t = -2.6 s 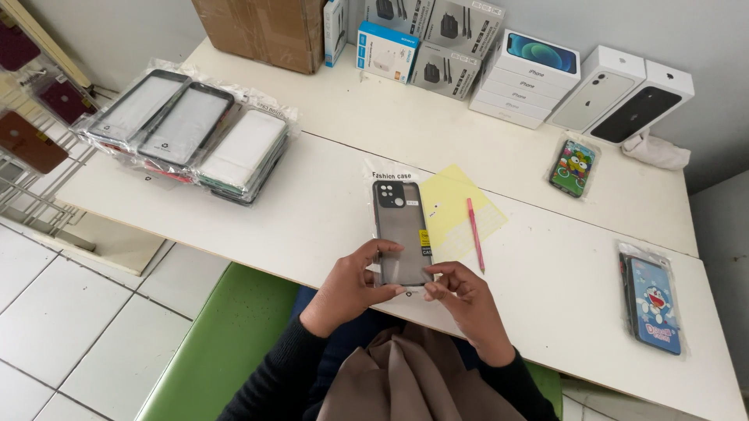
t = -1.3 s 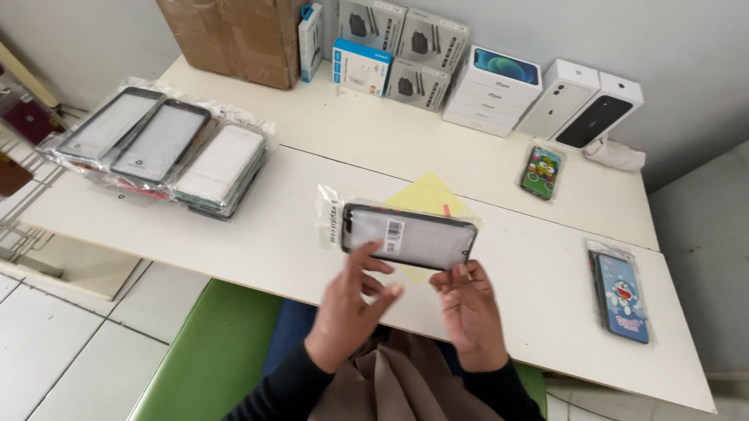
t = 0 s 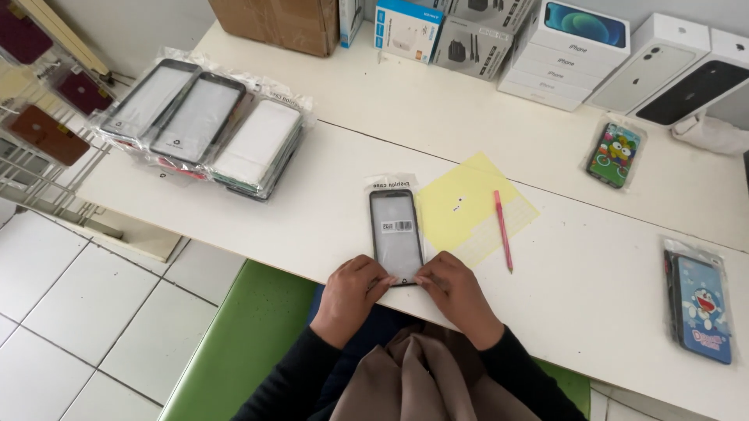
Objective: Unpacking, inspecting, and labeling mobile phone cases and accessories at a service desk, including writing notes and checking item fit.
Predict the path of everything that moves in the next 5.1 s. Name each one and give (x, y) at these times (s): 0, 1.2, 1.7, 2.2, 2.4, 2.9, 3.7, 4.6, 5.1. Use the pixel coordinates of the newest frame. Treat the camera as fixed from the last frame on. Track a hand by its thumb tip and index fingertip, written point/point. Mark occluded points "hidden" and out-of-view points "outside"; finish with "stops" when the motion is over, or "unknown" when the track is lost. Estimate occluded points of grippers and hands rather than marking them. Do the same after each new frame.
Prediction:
smoky gray phone case in a printed bag: (397, 236) (397, 229) (410, 285) (489, 256) (482, 260) (493, 265) (424, 243) (244, 135) (249, 141)
left hand: (393, 279)/(385, 282) (385, 265)/(369, 246) (379, 268)/(366, 248) (470, 308)/(460, 268) (456, 309)/(453, 269) (499, 373)/(486, 273) (389, 273)/(391, 232) (226, 162)/(231, 152) (243, 168)/(232, 141)
right hand: (416, 279)/(416, 279) (408, 285)/(402, 272) (427, 336)/(423, 332) (476, 311)/(487, 281) (487, 309)/(500, 291) (493, 285)/(511, 268) (461, 205)/(472, 194) (270, 104)/(263, 95) (298, 115)/(306, 84)

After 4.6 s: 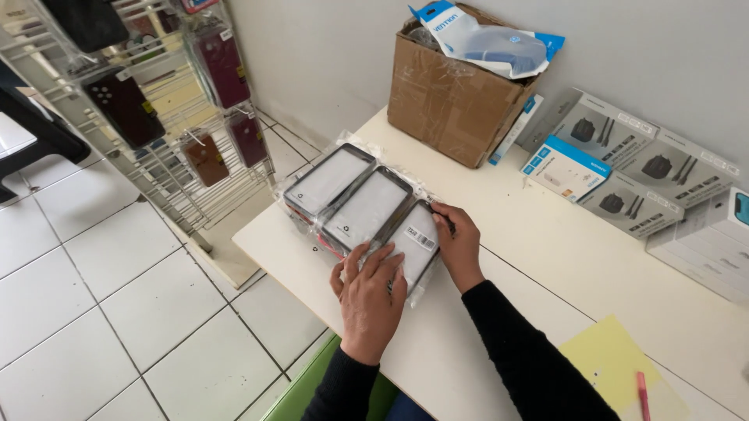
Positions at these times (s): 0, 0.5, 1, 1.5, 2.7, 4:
left hand: (399, 272)/(402, 260) (419, 287)/(414, 256) outside outside outside outside
right hand: (437, 216)/(432, 205) (478, 247)/(489, 217) outside outside outside outside

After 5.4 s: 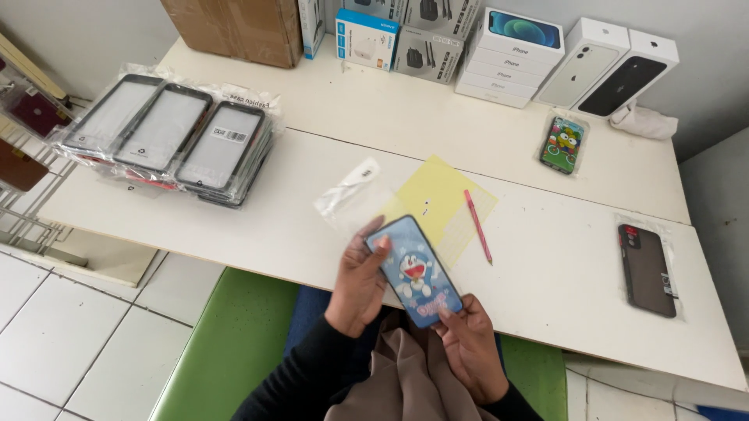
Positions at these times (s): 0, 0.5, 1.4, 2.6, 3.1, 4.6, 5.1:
blue Doraemon phone case: (413, 271) (485, 263) (381, 243) (372, 241) (372, 241) (356, 236) (375, 249)
clear plastic bag with white header: (365, 214) (364, 212) (340, 180) stops
thin translucent film sheet: hidden hidden (368, 230) (362, 230) (362, 226) (378, 133) (370, 126)
clear screen protector in a sleeve: hidden hidden hidden hidden hidden (323, 214) (351, 235)
left hand: (385, 241)/(384, 220) (360, 207)/(328, 158) (333, 226)/(418, 239) (339, 224)/(389, 219) (335, 224)/(398, 228) (314, 216)/(378, 212) (341, 230)/(391, 223)
right hand: (444, 309)/(458, 307) (512, 300)/(527, 305) (397, 305)/(398, 294) (391, 288)/(395, 289) (395, 285)/(397, 284) (395, 171)/(386, 172) (396, 198)/(392, 201)

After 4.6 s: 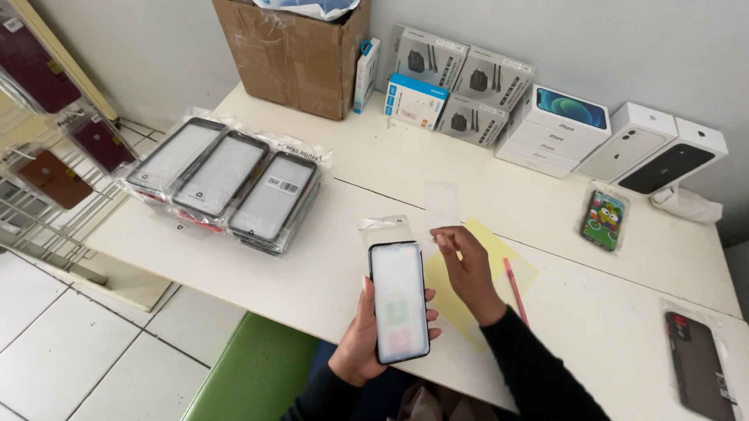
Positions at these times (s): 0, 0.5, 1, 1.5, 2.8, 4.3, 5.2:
blue Doraemon phone case: (399, 302) (418, 317) (407, 316) (403, 306) (387, 301) (417, 245) (412, 245)
clear screen protector in a sleeve: (399, 301) (422, 319) (427, 320) (451, 221) (464, 222) stops
pink and green wipes packet: hidden hidden hidden (407, 331) (474, 216) (450, 222) (450, 222)
left hand: (363, 280)/(423, 278) (389, 298)/(436, 291) (375, 294)/(431, 284) (368, 285)/(431, 289) (357, 284)/(404, 274) (389, 334)/(382, 298) (310, 302)/(353, 274)
right hand: (442, 237)/(432, 236) (446, 269)/(441, 271) (433, 295)/(452, 262) (457, 204)/(475, 188) (473, 216)/(490, 207) (422, 257)/(435, 231) (426, 256)/(457, 250)

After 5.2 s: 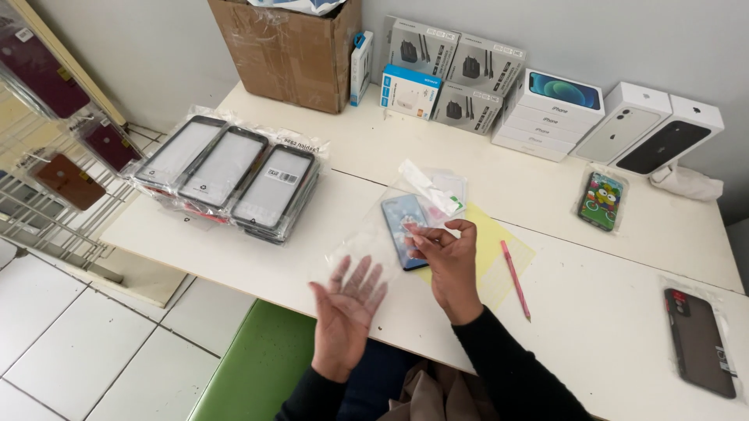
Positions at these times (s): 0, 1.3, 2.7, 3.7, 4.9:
clear plastic bag with white header: (380, 228) (350, 246) stops
pink pen: (515, 280) (509, 267) (522, 257) stops
left hand: (308, 282)/(349, 257) (383, 300)/(395, 280) (444, 340)/(471, 315) stops
right hand: (419, 237)/(448, 230) (523, 296)/(524, 279) (480, 255)/(501, 268) stops

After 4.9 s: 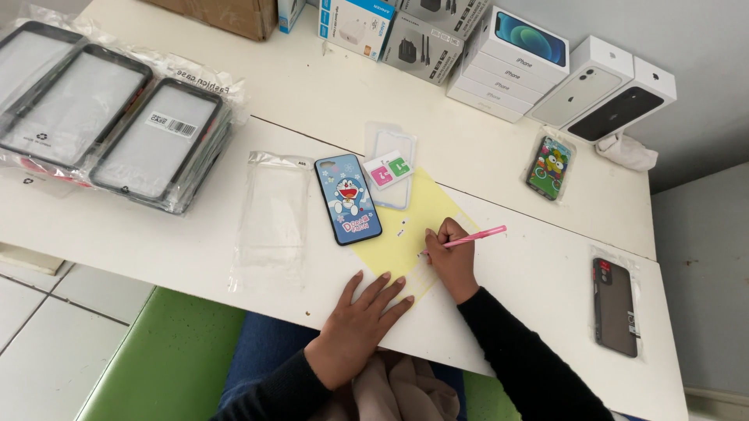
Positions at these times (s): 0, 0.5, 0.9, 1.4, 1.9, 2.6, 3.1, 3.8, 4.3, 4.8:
pink pen: (467, 239) (473, 240) (481, 244) (478, 240) (472, 230) (519, 316) stops
right hand: (428, 231)/(446, 248) (431, 233)/(449, 247) (433, 230)/(449, 247) (434, 231)/(451, 246) (449, 227)/(460, 222) (421, 273)/(423, 256) (422, 273)/(424, 256) (422, 275)/(426, 259) (421, 267)/(426, 258) (421, 266)/(426, 260)

